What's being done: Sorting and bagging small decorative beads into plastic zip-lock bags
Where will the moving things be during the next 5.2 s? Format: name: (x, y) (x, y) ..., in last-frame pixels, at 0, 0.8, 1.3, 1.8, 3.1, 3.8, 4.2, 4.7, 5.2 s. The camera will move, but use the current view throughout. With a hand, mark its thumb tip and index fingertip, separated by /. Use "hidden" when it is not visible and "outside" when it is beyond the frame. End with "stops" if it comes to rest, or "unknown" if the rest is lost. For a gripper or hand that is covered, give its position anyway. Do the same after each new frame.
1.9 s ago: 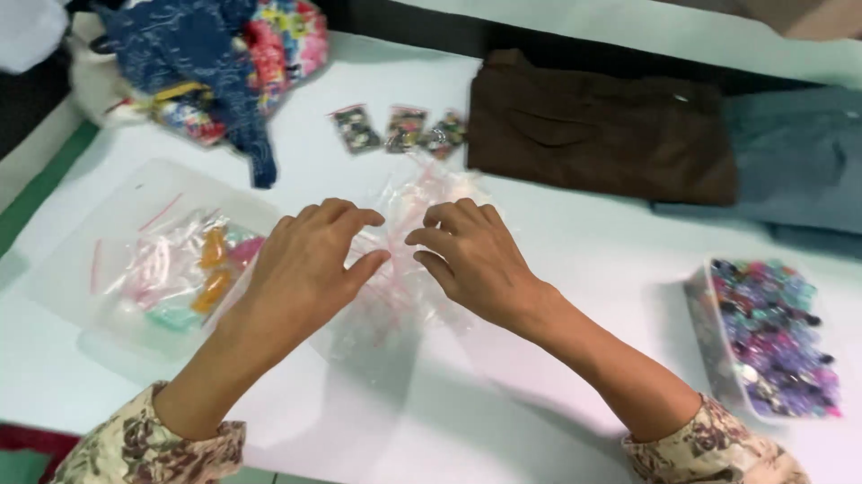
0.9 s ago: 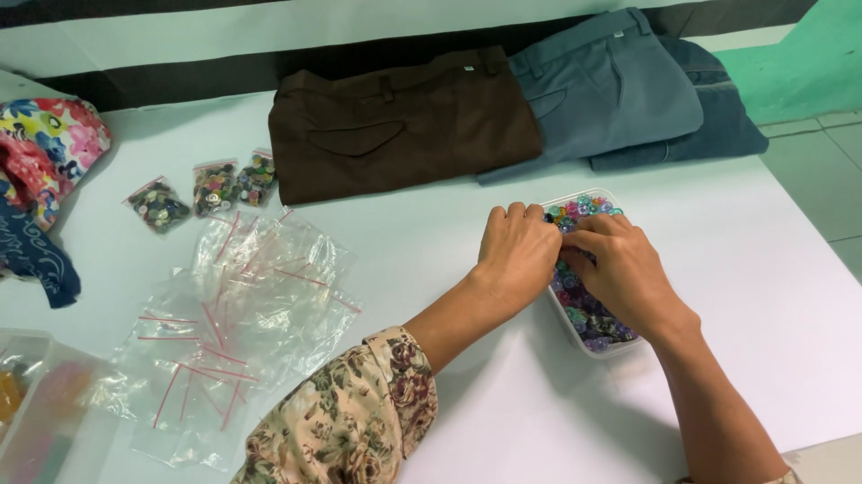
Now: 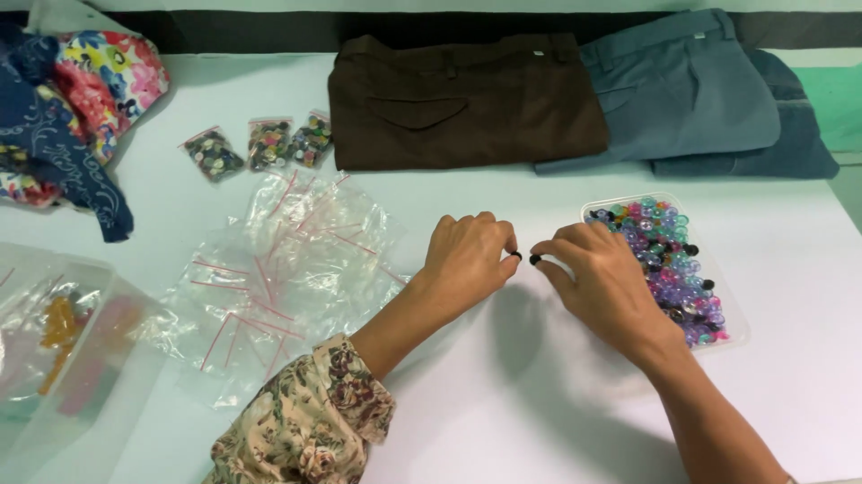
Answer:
round black bead: (516, 255) (493, 263) (478, 268) stops
round black bead: (535, 258) (507, 262) (490, 265) stops
left hand: (512, 256)/(505, 253) (508, 242)/(516, 244) (578, 248)/(590, 255) (579, 246)/(594, 250) (596, 239)/(599, 244) (482, 291)/(487, 288) (485, 288)/(486, 278) (642, 257)/(639, 246) (652, 249)/(644, 244)
right hand: (541, 268)/(538, 252) (540, 258)/(530, 244) (680, 243)/(677, 239) (656, 246)/(646, 239) (669, 239)/(659, 227) (502, 295)/(493, 286) (503, 293)/(498, 287) (681, 240)/(682, 231) (677, 244)/(670, 240)

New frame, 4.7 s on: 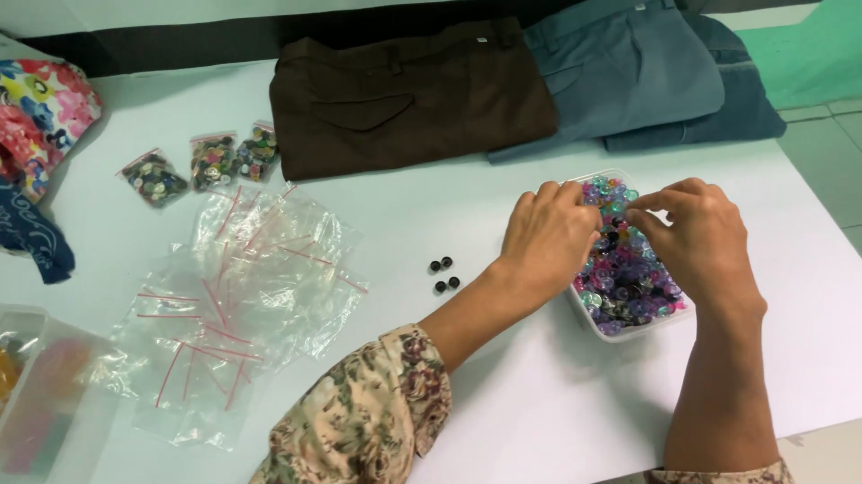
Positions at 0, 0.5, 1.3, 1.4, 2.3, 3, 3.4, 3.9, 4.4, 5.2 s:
round black bead: hidden hidden (471, 290) (458, 303) hidden (448, 311) stops
round black bead: hidden hidden (494, 263) (467, 291) hidden (460, 297) stops
round black bead: hidden hidden hidden hidden hidden hidden hidden (514, 287) (457, 337) (458, 346)
round black bead: hidden hidden hidden hidden hidden hidden (634, 222) (578, 237) (475, 334) (474, 337)
left hand: (595, 237)/(592, 226) (608, 227)/(600, 223) (468, 291)/(464, 287) (450, 304)/(448, 299) (495, 293)/(494, 280) (599, 236)/(610, 240) (611, 249)/(616, 232) (510, 293)/(508, 282) (450, 344)/(449, 335) (510, 216)/(527, 220)
right hand: (632, 216)/(631, 206) (628, 220)/(623, 216) (499, 272)/(497, 256) (473, 298)/(469, 285) (530, 265)/(520, 248) (653, 230)/(641, 220) (645, 219)/(652, 220) (579, 252)/(579, 229) (472, 342)/(480, 337) (590, 205)/(576, 193)

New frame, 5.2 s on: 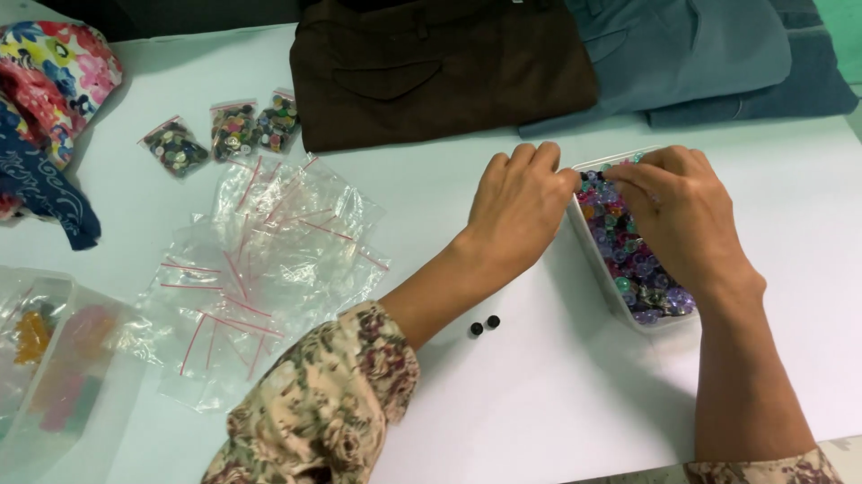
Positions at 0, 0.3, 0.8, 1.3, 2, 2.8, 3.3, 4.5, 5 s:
small clear zip-lock bag: hidden hidden hidden hidden hidden hidden hidden (343, 330) (408, 277)
round black bead: hidden hidden hidden (625, 193) (507, 326) (512, 337) stops
left hand: (536, 194)/(554, 199) (569, 173)/(577, 180) (573, 182)/(582, 178) (585, 195)/(596, 206) (464, 338)/(460, 339) (430, 348)/(428, 339) (254, 388)/(259, 378) (349, 354)/(324, 339) (381, 261)/(377, 286)
right hand: (625, 184)/(610, 170) (622, 176)/(603, 172) (609, 186)/(615, 180) (638, 204)/(634, 187) (515, 332)/(506, 323) (488, 324)/(477, 313) (386, 355)/(370, 336) (357, 331)/(342, 333) (467, 287)/(469, 264)

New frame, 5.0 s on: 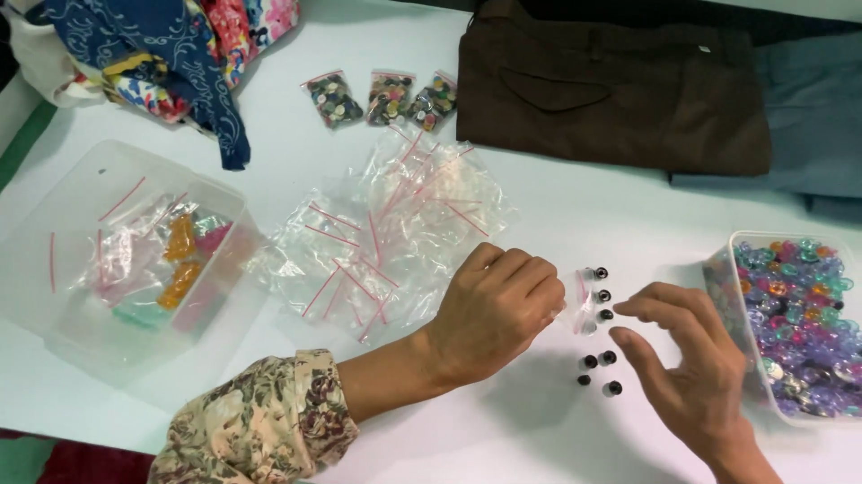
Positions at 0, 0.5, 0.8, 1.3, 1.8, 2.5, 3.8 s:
small clear zip-lock bag: (571, 304) (562, 328) (560, 343) (557, 353) (556, 349) (559, 346) (559, 353)
left hand: (542, 279)/(536, 303) (547, 294)/(535, 325) (573, 353)/(581, 293) (573, 371)/(577, 314) (584, 373)/(583, 320) (579, 374)/(585, 318) (578, 379)/(589, 324)
right hand: (618, 329)/(628, 307) (581, 349)/(573, 328) (578, 355)/(579, 350) (575, 360)/(580, 359) (607, 368)/(581, 352) (618, 393)/(609, 356) (600, 364)/(596, 347)

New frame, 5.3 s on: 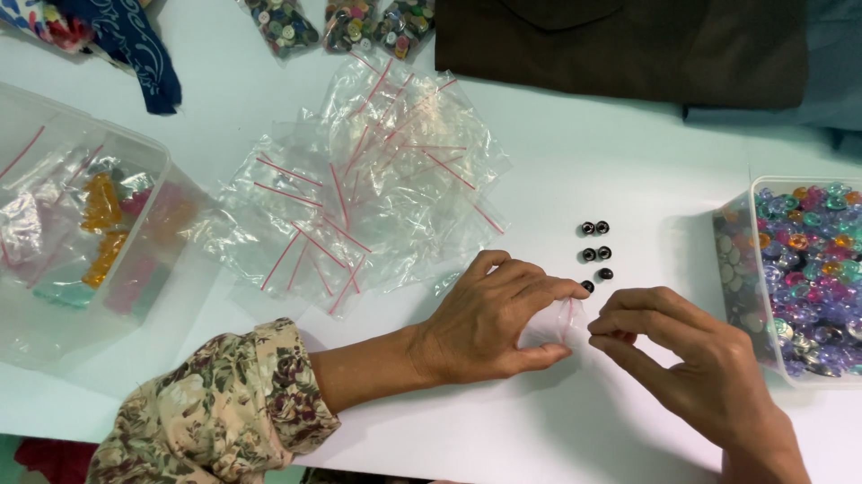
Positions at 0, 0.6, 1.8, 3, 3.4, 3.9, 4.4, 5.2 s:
small clear zip-lock bag: (550, 327) (549, 327) (553, 324) (549, 314) stops
left hand: (567, 350)/(580, 290) (569, 350)/(580, 294) (566, 348)/(581, 296) (566, 337)/(574, 283) (560, 334)/(571, 280) stops
right hand: (600, 344)/(594, 329) (626, 294)/(623, 276) (715, 374)/(733, 335) (589, 299)/(583, 284) (593, 309)/(588, 302) (620, 273)/(619, 245) (600, 270)/(602, 243) (602, 290)/(597, 273)

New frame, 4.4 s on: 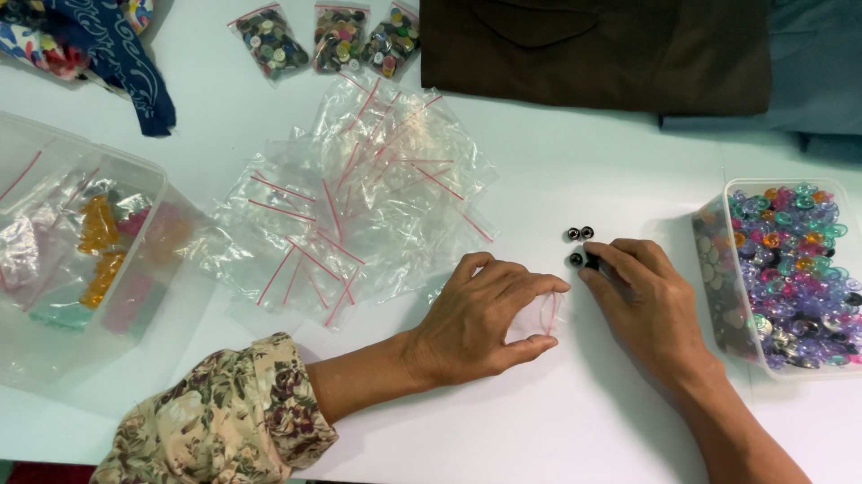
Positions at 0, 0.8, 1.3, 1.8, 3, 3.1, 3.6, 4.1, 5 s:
small clear zip-lock bag: (535, 317) (534, 314) (532, 317) (534, 317) (532, 314) (533, 315) (534, 315) (530, 299) (576, 288)
round black bead: (591, 265) (582, 285) (552, 313) hidden hidden hidden hidden hidden hidden
left hand: (551, 341)/(561, 288) (550, 335)/(557, 284) (554, 339)/(558, 285) (552, 337)/(560, 281) (551, 338)/(558, 284) (552, 337)/(559, 285) (550, 338)/(559, 282) (556, 326)/(568, 275) (544, 299)/(555, 253)
right hand: (586, 273)/(587, 247) (588, 293)/(582, 277) (565, 321)/(564, 301) (590, 252)/(567, 237) (595, 272)/(586, 254) (585, 272)/(578, 247) (592, 297)/(592, 292) (569, 329)/(565, 317) (599, 306)/(604, 291)

